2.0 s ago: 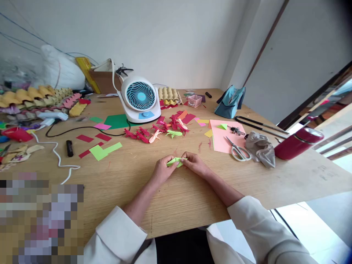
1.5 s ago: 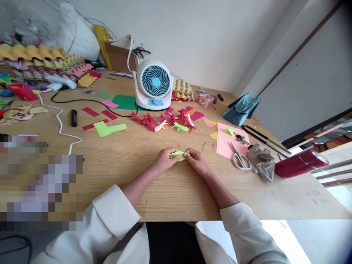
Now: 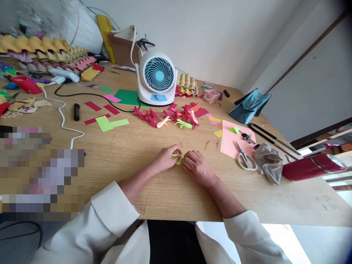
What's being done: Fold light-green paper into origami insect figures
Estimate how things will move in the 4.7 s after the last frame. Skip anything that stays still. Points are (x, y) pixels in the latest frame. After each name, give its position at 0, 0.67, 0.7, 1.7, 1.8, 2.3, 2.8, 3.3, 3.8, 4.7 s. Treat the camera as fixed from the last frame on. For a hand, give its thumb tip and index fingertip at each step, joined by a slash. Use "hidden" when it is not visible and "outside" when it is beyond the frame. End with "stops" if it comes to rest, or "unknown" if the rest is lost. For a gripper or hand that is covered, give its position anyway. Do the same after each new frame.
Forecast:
left hand: (180, 157)/(181, 155) (177, 160)/(181, 160) (177, 160)/(180, 161) (178, 168)/(178, 169) (178, 168)/(178, 169) (177, 168)/(176, 170) (176, 167)/(176, 169) stops
right hand: (182, 163)/(183, 165) (181, 165)/(183, 169) (181, 165)/(183, 169) (181, 167)/(181, 169) (181, 167)/(181, 169) (181, 167)/(180, 169) (182, 167)/(181, 169) (184, 166)/(184, 168) (187, 166)/(186, 168) (194, 163)/(196, 165)

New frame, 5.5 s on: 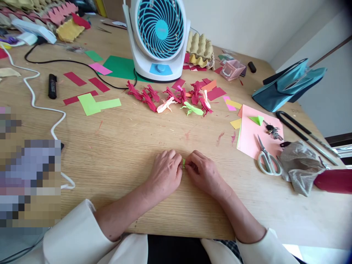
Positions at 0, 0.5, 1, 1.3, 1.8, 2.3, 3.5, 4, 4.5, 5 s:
left hand: (178, 165)/(179, 168) (177, 165)/(178, 167) (173, 166)/(175, 166) (172, 168)/(177, 167) (168, 179)/(179, 168) (167, 179)/(179, 169) (168, 175)/(182, 167) (170, 178)/(180, 169) (164, 168)/(168, 155) (190, 163)/(184, 157)
right hand: (189, 166)/(188, 169) (191, 166)/(186, 168) (188, 164)/(181, 167) (188, 166)/(182, 169) (190, 166)/(182, 169) (189, 173)/(181, 176) (188, 167)/(182, 169) (182, 166)/(183, 160) (186, 169)/(182, 167) (186, 166)/(188, 167)

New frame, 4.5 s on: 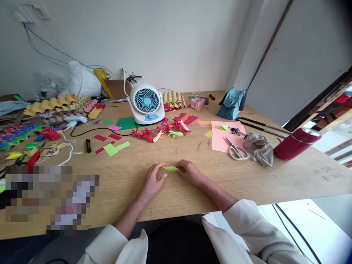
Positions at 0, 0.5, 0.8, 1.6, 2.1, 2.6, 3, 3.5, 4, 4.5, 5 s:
light-green folded origami paper: (172, 169) (174, 162) (176, 161) (177, 161) (176, 159) (175, 159) (175, 159) (174, 157) (171, 158) (173, 163) (176, 170)
left hand: (164, 174)/(165, 165) (178, 164)/(175, 164) (180, 165)/(178, 164) (177, 162)/(171, 166) (177, 161)/(176, 163) (177, 163)/(176, 166) (177, 162)/(174, 165) (176, 159)/(172, 163) (174, 158)/(172, 160) (175, 162)/(174, 161) (174, 167)/(177, 166)
right hand: (179, 172)/(176, 171) (176, 167)/(179, 168) (177, 167)/(184, 169) (177, 168)/(182, 170) (176, 166)/(180, 171) (174, 168)/(179, 171) (175, 169)/(179, 172) (176, 168)/(182, 172) (177, 163)/(180, 169) (178, 167)/(175, 163) (177, 172)/(176, 170)

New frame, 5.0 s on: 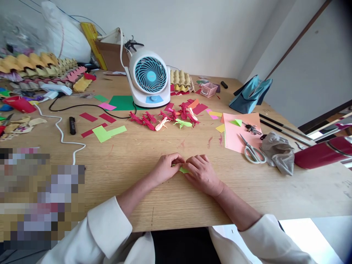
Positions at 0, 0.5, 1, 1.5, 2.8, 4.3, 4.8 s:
left hand: (181, 165)/(185, 164) (178, 170)/(180, 175) (177, 178)/(179, 179) (175, 182)/(180, 180) (176, 173)/(175, 177) (173, 175)/(174, 177) (170, 175)/(172, 177)
right hand: (185, 171)/(184, 169) (184, 176)/(185, 177) (185, 177)/(186, 180) (186, 177)/(186, 180) (186, 174)/(186, 176) stops

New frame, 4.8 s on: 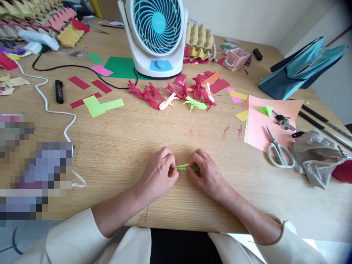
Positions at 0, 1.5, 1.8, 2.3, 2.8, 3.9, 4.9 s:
light-green folded origami paper: (184, 167) (191, 168) stops
left hand: (172, 167)/(173, 170) (184, 188)/(191, 171) (183, 188)/(189, 172) (185, 190)/(189, 172) (186, 191)/(188, 170) (188, 192)/(189, 171) (191, 196)/(191, 171)
right hand: (192, 168)/(192, 170) (196, 169)/(195, 171) (197, 173)/(194, 173) (194, 171)/(196, 176) (196, 172)/(195, 175) (205, 176)/(193, 175) (195, 171)/(196, 174)

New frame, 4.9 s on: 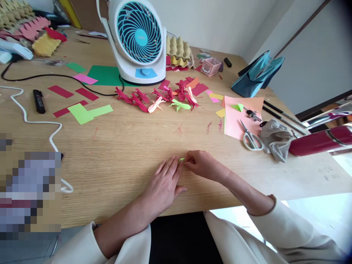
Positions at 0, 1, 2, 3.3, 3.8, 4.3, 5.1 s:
left hand: (185, 185)/(183, 163) (184, 184)/(183, 163) (186, 186)/(183, 163) (183, 164)/(183, 165) (183, 156)/(181, 157) stops
right hand: (187, 163)/(188, 166) (192, 173)/(182, 168) (194, 175)/(188, 171) (197, 164)/(193, 157) (188, 155)/(189, 158) (185, 159)/(188, 162) (185, 156)/(187, 161)

